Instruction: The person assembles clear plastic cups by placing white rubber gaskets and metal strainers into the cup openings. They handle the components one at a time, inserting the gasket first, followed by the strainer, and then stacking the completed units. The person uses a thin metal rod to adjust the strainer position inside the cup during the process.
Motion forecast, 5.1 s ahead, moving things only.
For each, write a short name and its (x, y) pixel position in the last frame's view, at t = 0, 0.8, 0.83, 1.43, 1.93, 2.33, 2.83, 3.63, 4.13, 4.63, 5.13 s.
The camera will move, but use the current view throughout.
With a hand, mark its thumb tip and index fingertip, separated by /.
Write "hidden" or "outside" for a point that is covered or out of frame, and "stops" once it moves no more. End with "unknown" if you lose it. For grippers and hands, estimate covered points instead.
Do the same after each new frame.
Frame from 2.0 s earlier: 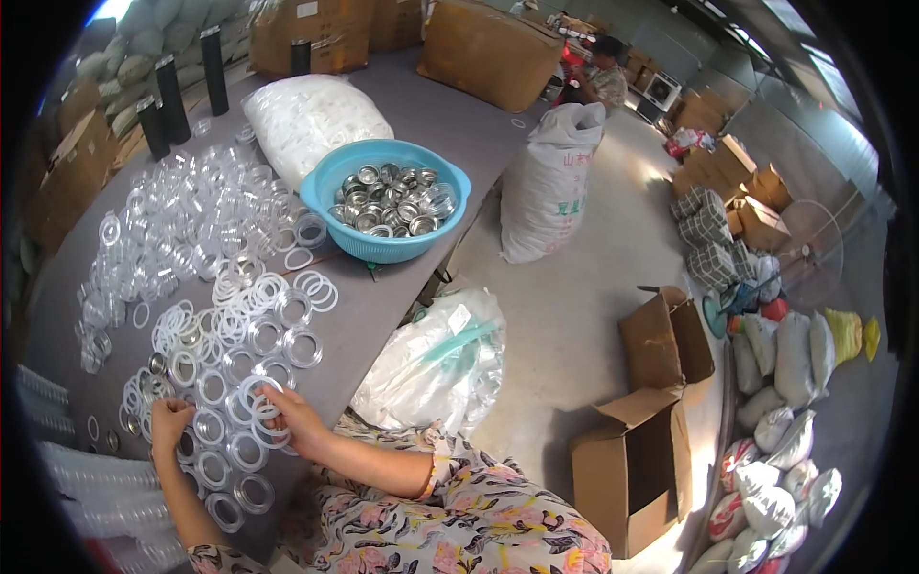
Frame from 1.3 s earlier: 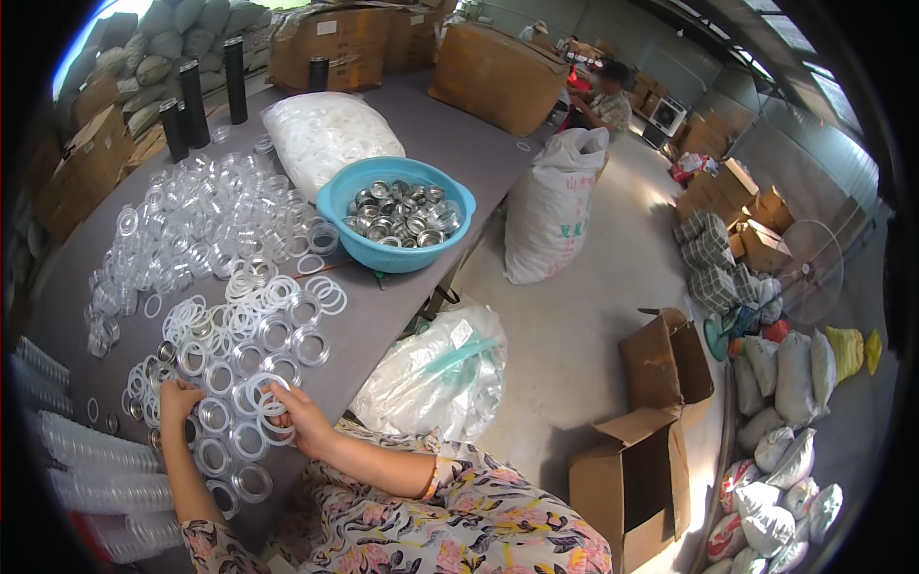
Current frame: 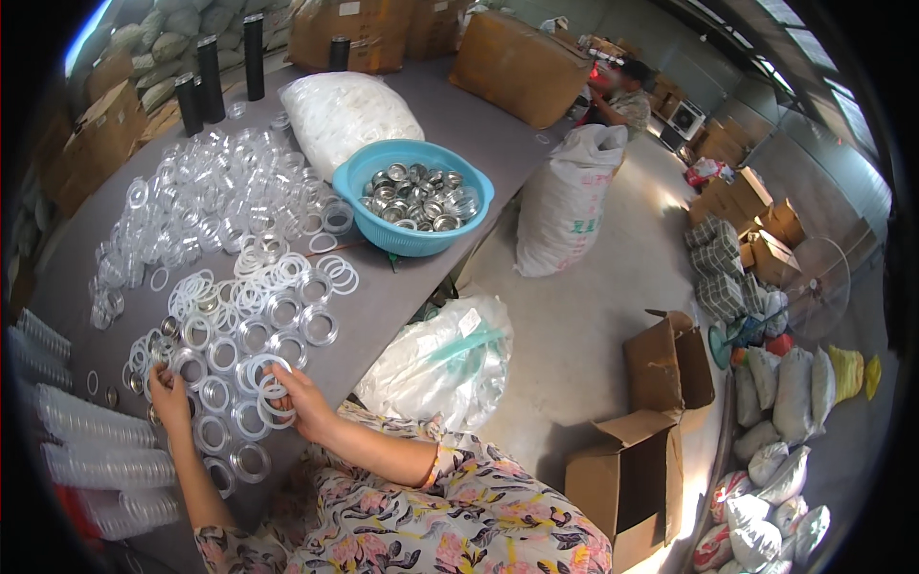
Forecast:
bunch of white gaskets: (270, 389) (287, 393) (286, 392) (309, 362) (307, 367) (308, 366) (322, 360) (340, 339) (383, 316) (366, 325) (362, 326)
white rubber gasket: hidden (279, 376) (279, 374) (224, 327) (257, 332) stops
white rubber gasket: hidden hidden hidden hidden hidden (308, 366) (288, 342) (292, 349) stops
white rubber gasket: hidden hidden hidden hidden hidden hidden (329, 377) (345, 364) (302, 311) (312, 324) (322, 337)
left hand: (177, 374)/(165, 361) (275, 381)/(269, 370) (275, 378)/(270, 369) (230, 316)/(231, 313) (263, 340)/(262, 330) (299, 368)/(293, 361) (269, 336)/(270, 335) (318, 364)/(316, 357) (289, 319)/(285, 312) (347, 339)/(347, 329) (312, 323)/(310, 318)
right hand: (278, 365)/(267, 372) (280, 361)/(277, 374) (281, 359)/(278, 373) (321, 333)/(311, 346) (317, 336)/(309, 348) (317, 339)/(308, 350) (343, 331)/(328, 342) (363, 322)/(347, 330) (401, 316)/(384, 320) (382, 322)/(364, 329) (366, 320)/(350, 329)

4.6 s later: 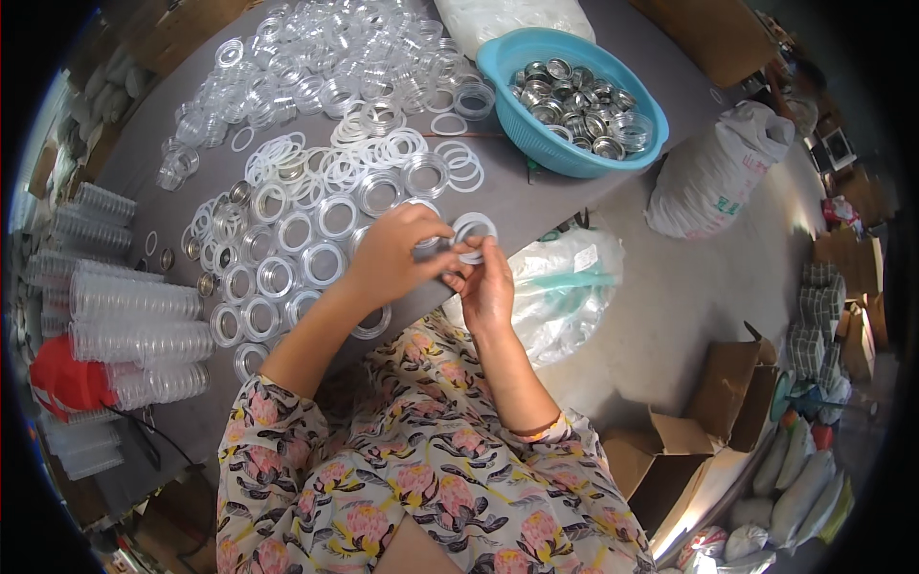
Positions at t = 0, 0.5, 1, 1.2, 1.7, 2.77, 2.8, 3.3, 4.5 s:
bunch of white gaskets: (474, 237) (469, 238) (482, 240) (480, 240) (468, 243) (447, 252) (443, 252) hidden hidden
white rubber gasket: hidden (418, 225) (373, 196) (373, 202) (377, 204) (377, 204) (377, 204) (377, 204) hidden
white rubber gasket: hidden hidden hidden hidden (452, 245) (428, 188) (428, 188) (428, 188) hidden
left hand: (446, 251)/(449, 238) (407, 220)/(406, 212) (361, 193)/(354, 185) (364, 190)/(359, 179) (453, 230)/(451, 223) (434, 258)/(437, 251) (427, 259)/(429, 254) (271, 311)/(220, 291) (316, 354)/(243, 328)
right hand: (494, 239)/(470, 241) (477, 232)/(453, 237) (492, 232)/(469, 239) (491, 233)/(464, 238) (481, 232)/(445, 232) (470, 236)/(453, 257) (470, 235)/(450, 248) (400, 310)/(405, 260) (342, 330)/(341, 275)

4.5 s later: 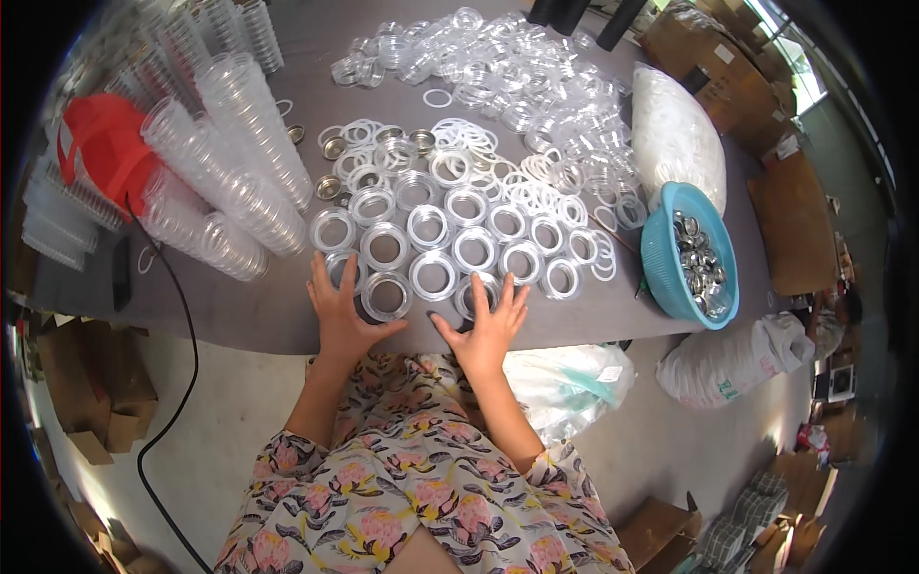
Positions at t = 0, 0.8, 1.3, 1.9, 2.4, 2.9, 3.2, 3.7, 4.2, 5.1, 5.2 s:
left hand: (402, 325)/(352, 256) (415, 215)/(422, 200) (502, 175)/(502, 166) (400, 180)/(403, 176) (412, 201)/(421, 193) (424, 225)/(432, 225) (429, 232)/(435, 227) (390, 267)/(371, 196) (398, 300)/(346, 220) (356, 135)/(351, 128) (341, 145)/(337, 141)
right hand: (436, 319)/(475, 276) (456, 316)/(489, 281) stops

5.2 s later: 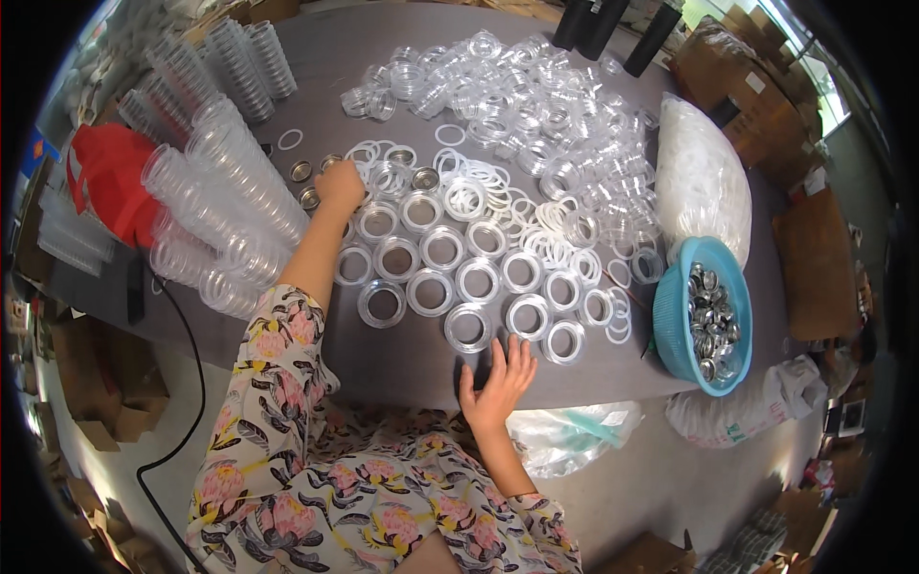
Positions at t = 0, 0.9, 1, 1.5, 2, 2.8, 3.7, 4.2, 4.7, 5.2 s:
blue basket of metal strainers: (702, 316) (702, 316) (702, 316) (702, 316) (702, 316) (702, 316) (702, 316) (704, 325) (598, 237) (539, 210)
short stack of clear plastic cups: (234, 288) (234, 288) (234, 288) (234, 288) (234, 288) (242, 303) (321, 330) (324, 331) (322, 345) (322, 345)
clear plastic cup: hidden hidden hidden hidden hidden (231, 297) (310, 321) (315, 323) (310, 333) (310, 333)
left hand: (353, 181)/(349, 175) (375, 171)/(368, 164) (378, 176)/(369, 166) (397, 243)/(374, 197) (355, 338)/(291, 300) (270, 311)/(240, 296) (348, 347)/(315, 312) (349, 354)/(303, 313) (323, 369)/(271, 326) (536, 277)/(563, 250)

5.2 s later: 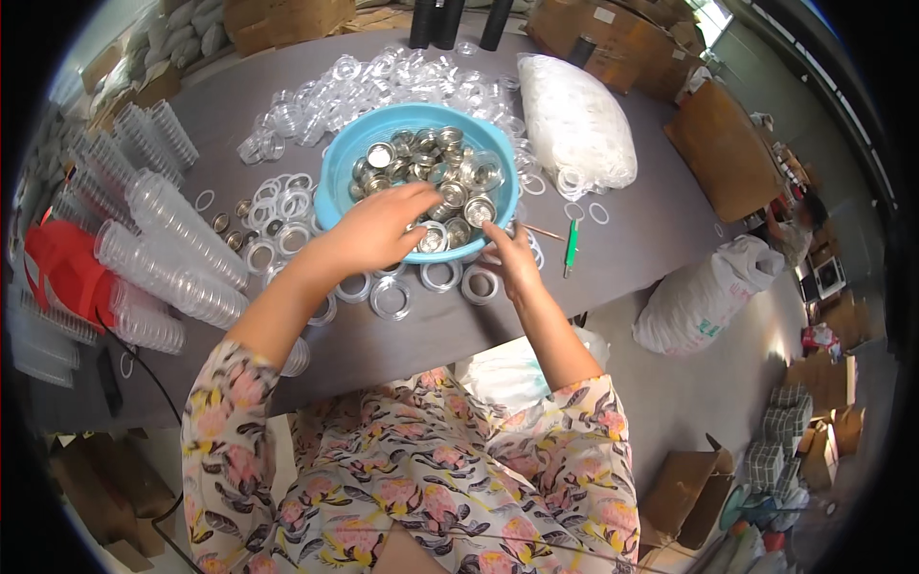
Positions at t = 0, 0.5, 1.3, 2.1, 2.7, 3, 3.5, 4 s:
round metal strainer: hidden hidden (240, 316) (261, 343) (222, 362) (233, 371) (224, 374) (224, 374)
clear plastic cup: (263, 343) (263, 343) (263, 343) (270, 345) (225, 362) (235, 371) (222, 375) (222, 375)
round metal strainer: hidden hidden hidden (305, 330) (275, 345) (272, 345) (272, 347) (265, 349)
left hand: (422, 226)/(437, 197) (422, 212)/(429, 214) (223, 326)/(224, 315) (279, 370)/(278, 354) (226, 374)/(222, 368) (250, 382)/(239, 368) (286, 373)/(278, 360) (280, 368)/(264, 340)
right hand: (485, 226)/(504, 218) (457, 222)/(461, 211) (461, 199)/(467, 198) (314, 341)/(306, 329) (285, 356)/(276, 350) (284, 365)/(282, 356) (359, 241)/(358, 229) (365, 225)/(363, 214)

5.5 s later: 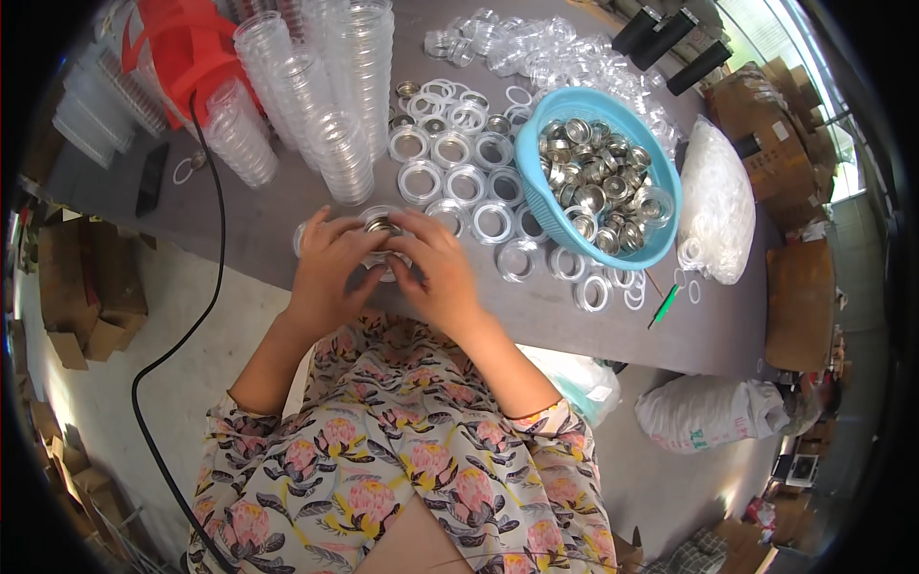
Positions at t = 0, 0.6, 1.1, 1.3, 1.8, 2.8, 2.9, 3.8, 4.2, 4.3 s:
round metal strainer: (379, 227) (311, 234) (309, 239) (307, 238) (307, 238) (307, 238) (307, 238) (307, 238) hidden hidden
clear plastic cup: (381, 231) (311, 237) (311, 241) (308, 239) (308, 239) (308, 239) (308, 239) (308, 239) hidden hidden
round metal strainer: hidden (385, 245) (385, 245) (385, 245) (385, 245) (371, 227) (377, 232) (379, 233) (359, 218) (333, 211)
clear plastic cup: hidden (385, 247) (385, 247) (385, 247) (385, 247) (371, 230) (377, 233) (383, 239) (358, 221) (332, 213)
round metal strainer: hidden hidden hidden (600, 196) (470, 202) (391, 252) (391, 252) hidden hidden hidden
left hand: (372, 268)/(381, 234) (314, 254)/(317, 243) (317, 259)/(315, 232) (301, 255)/(288, 225) (381, 272)/(386, 259) (366, 261)/(369, 246) (376, 264)/(379, 248) (380, 272)/(386, 242) (353, 244)/(342, 211) (329, 239)/(317, 207)
right hand: (398, 260)/(393, 240) (577, 214)/(585, 206) (581, 204)/(589, 193) (584, 197)/(590, 199) (476, 214)/(479, 207) (427, 255)/(418, 243) (431, 255)/(423, 240) (380, 280)/(412, 235) stops

